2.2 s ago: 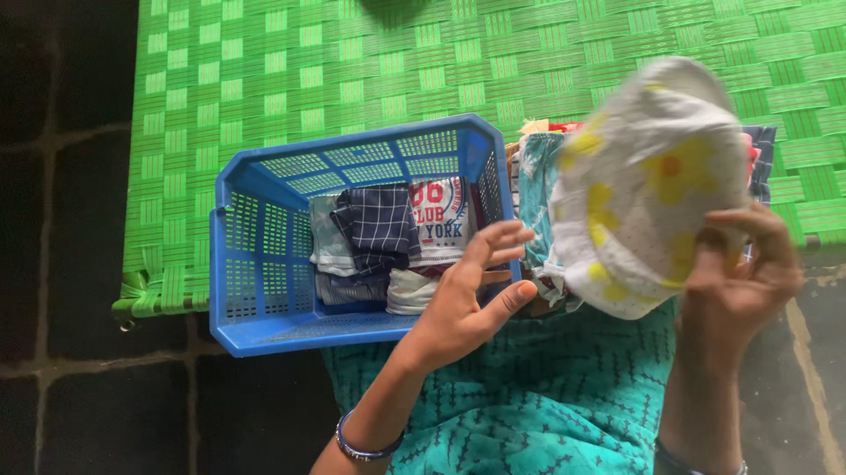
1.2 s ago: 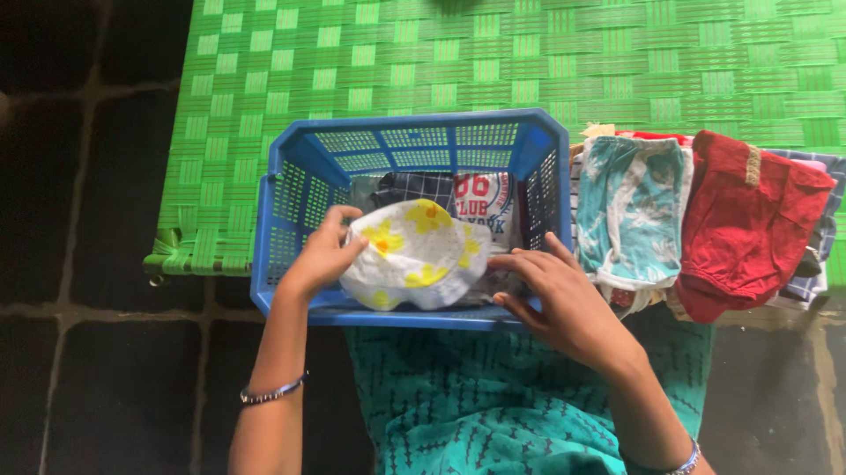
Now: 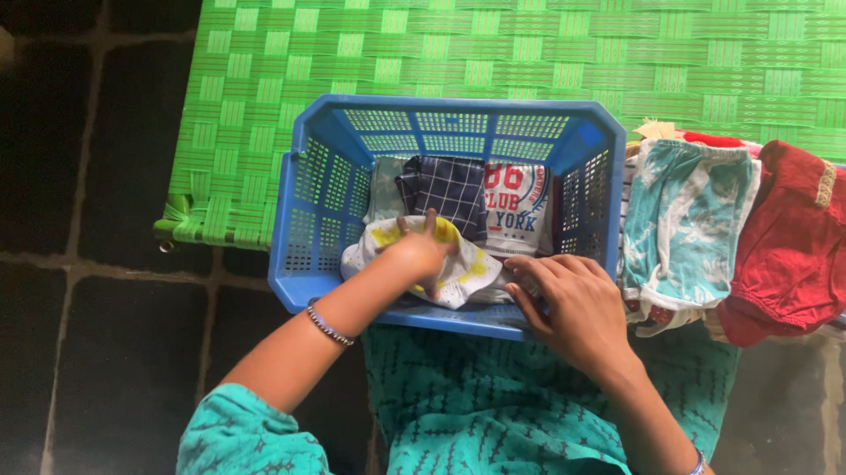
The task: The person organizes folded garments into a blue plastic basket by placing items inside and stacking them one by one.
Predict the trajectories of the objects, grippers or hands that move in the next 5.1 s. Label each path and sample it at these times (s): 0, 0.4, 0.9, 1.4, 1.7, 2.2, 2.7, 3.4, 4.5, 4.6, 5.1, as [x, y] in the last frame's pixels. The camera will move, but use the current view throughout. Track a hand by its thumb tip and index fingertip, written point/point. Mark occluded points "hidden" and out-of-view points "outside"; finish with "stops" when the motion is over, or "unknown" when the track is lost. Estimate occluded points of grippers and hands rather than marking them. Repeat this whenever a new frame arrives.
white hat with yellow flowers: [430, 264] [430, 259] [434, 262] [435, 262] [435, 261] [430, 257] [431, 257] [405, 251] stops
teal leaf-print garment: [690, 224] [690, 224] [690, 224] [690, 224] [690, 224] [690, 224] [690, 224] [690, 224] [690, 224] [690, 224] [709, 216]
left hand: [436, 299]/[459, 244] [426, 297]/[460, 259] [428, 284]/[456, 267] [433, 296]/[444, 273] [457, 296]/[445, 279] [449, 295]/[454, 256] [440, 277]/[457, 259] [514, 235]/[521, 210] [623, 277]/[654, 251] [627, 273]/[650, 244] [610, 275]/[624, 246]
right hand: [509, 288]/[511, 263] [512, 282]/[515, 263] [511, 277]/[515, 259] [512, 277]/[517, 258] [513, 276]/[518, 256] [511, 273]/[516, 254] [512, 273]/[519, 255] [513, 275]/[520, 250] [619, 275]/[657, 241] [619, 276]/[655, 239] [641, 267]/[656, 243]

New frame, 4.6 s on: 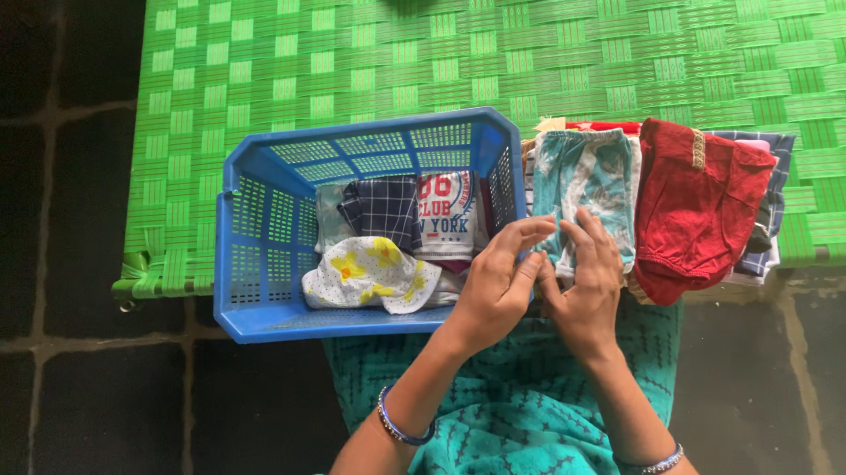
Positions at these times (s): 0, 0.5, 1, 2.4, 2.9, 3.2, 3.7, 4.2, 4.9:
teal leaf-print garment: [583, 195] [587, 194] [585, 197] [583, 195] [547, 286] [478, 257] [361, 275] [348, 275] [352, 267]
left hand: [534, 255]/[548, 226] [526, 260]/[535, 232] [525, 261]/[532, 235] [534, 267]/[533, 237] [504, 275]/[478, 201] [428, 250]/[422, 225] [324, 273]/[311, 253] [313, 278]/[303, 249] [334, 273]/[320, 238]
right hand: [544, 262]/[566, 223] [556, 249]/[566, 226] [607, 224]/[595, 217] [609, 228]/[610, 213] [597, 288]/[585, 263] [544, 241]/[535, 224] [413, 255]/[413, 227] [385, 284]/[378, 227] [393, 288]/[383, 240]

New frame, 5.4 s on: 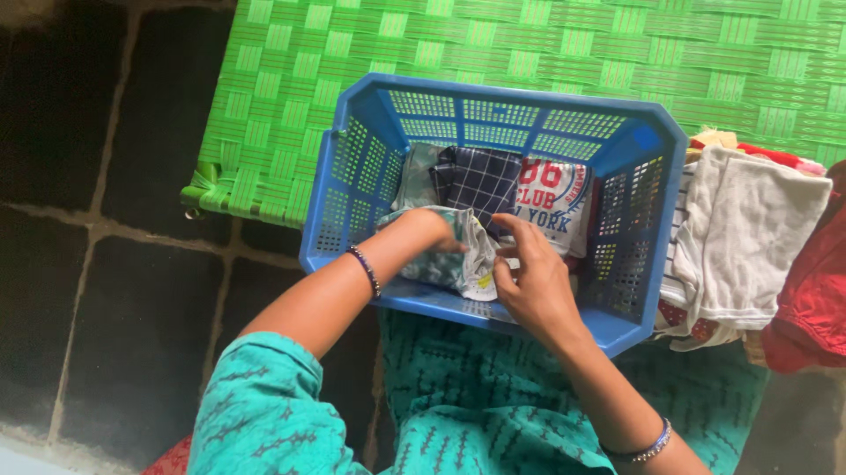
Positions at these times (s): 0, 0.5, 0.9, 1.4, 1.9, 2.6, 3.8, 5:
teal leaf-print garment: [439, 257] [419, 248] [408, 244] [411, 243] stops
plain white garment with ties: [753, 240] [753, 240] [753, 240] [753, 240] [753, 240] [760, 209] [569, 222] [530, 267]
left hand: [459, 260]/[441, 246] [455, 276]/[445, 265] [454, 277]/[448, 266] [454, 262]/[455, 254] [600, 278]/[593, 229] [679, 328]/[685, 284] [513, 203]/[535, 191] [550, 277]/[572, 248]
right hand: [501, 258]/[498, 216] [490, 261]/[491, 219] [489, 261]/[489, 221] [489, 262]/[487, 224] [697, 249]/[709, 223] [731, 233]/[745, 224] [658, 303]/[676, 264] [675, 283]/[688, 250]

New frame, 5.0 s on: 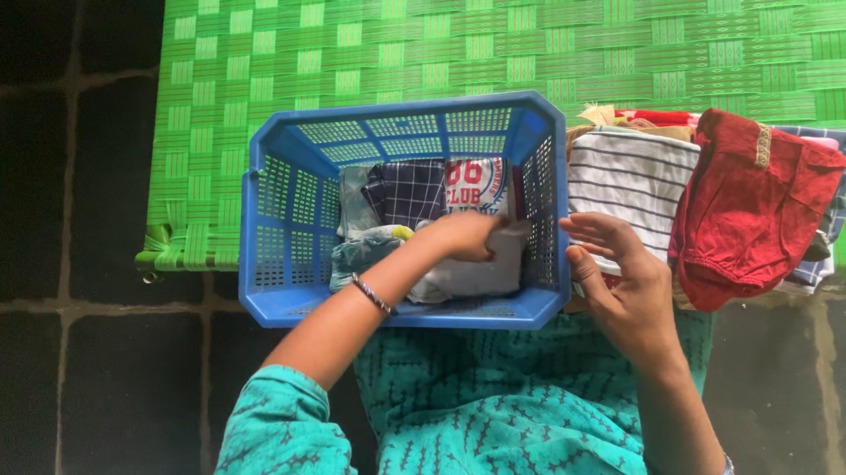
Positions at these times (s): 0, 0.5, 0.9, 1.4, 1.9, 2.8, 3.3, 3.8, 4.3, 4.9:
white garment with dark stripes: [631, 195] [631, 195] [631, 195] [631, 195] [631, 195] [626, 182] [621, 188] [613, 191] [614, 202] [605, 233]
left hand: [494, 267]/[512, 236] [468, 252]/[485, 233] [458, 283]/[479, 254] [476, 262]/[495, 245] [521, 220]/[528, 192] [595, 256]/[590, 214] [580, 251]/[579, 216] [562, 222]/[557, 201] [587, 235]/[549, 185] [570, 230]/[556, 213]
right hand: [569, 249]/[576, 218] [569, 226]/[590, 191] [565, 227]/[583, 190] [568, 222]/[590, 208] [567, 252]/[585, 208] [632, 216]/[615, 196] [612, 241]/[610, 198] [643, 236]/[638, 215] [648, 237]/[659, 211] [693, 205]/[712, 178]

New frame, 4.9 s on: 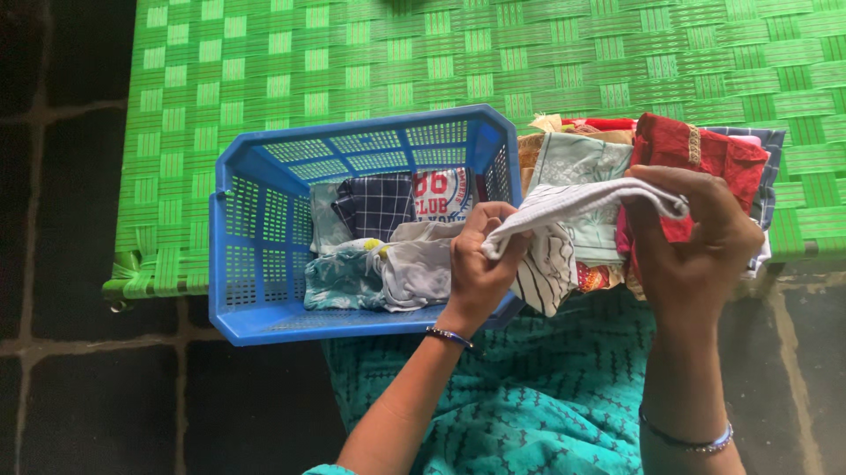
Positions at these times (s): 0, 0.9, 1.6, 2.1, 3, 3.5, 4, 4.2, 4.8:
white garment with dark stripes: [562, 231] [533, 242] [522, 246] [456, 216] [435, 202] stops
left hand: [533, 232]/[519, 217] [504, 215]/[496, 212] [472, 217]/[494, 196] [388, 185]/[406, 169] [416, 187]/[386, 159] [468, 223]/[433, 169] [474, 224]/[454, 172] stops
right hand: [637, 201]/[650, 176] [562, 259]/[571, 237] [578, 244]/[594, 209] [521, 221]/[533, 182] [476, 212]/[473, 186] [472, 214]/[467, 190] [466, 215]/[463, 188] stops

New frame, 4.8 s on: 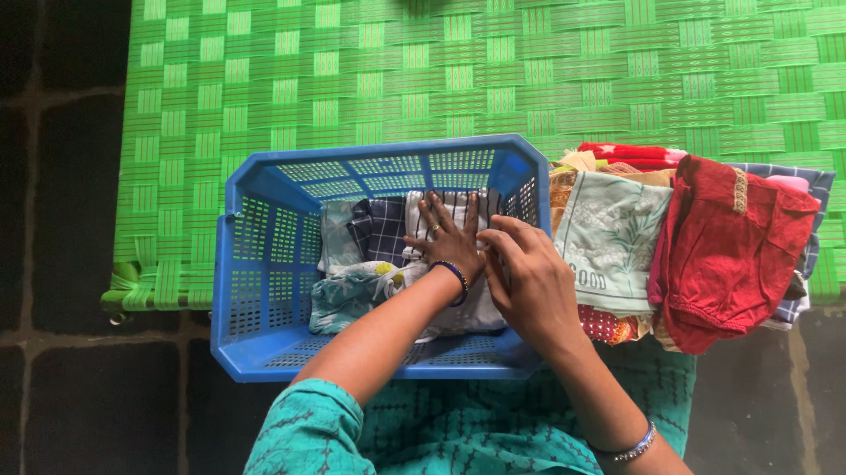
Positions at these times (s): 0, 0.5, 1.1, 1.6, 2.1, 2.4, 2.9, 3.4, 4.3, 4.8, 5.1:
pale green printed garment: [611, 240] [611, 240] [594, 256] [614, 280] [595, 356] [543, 351] [415, 291] [395, 237] [369, 233] stops
left hand: [489, 246]/[472, 195] [494, 245]/[470, 193] [473, 255]/[452, 200] [553, 293]/[539, 220] [596, 347]/[601, 296] [540, 346]/[539, 303] [405, 264]/[401, 234] [388, 217]/[377, 204] [337, 212]/[329, 206] [401, 236]/[370, 188] [408, 250]/[372, 192]
right hand: [486, 256]/[484, 234] [563, 216]/[578, 191] [614, 235]/[622, 213] [633, 255]/[650, 226] [604, 342]/[599, 302] [557, 341]/[600, 254] [460, 326]/[503, 230] [450, 307]/[438, 256] [444, 319]/[434, 271] stops

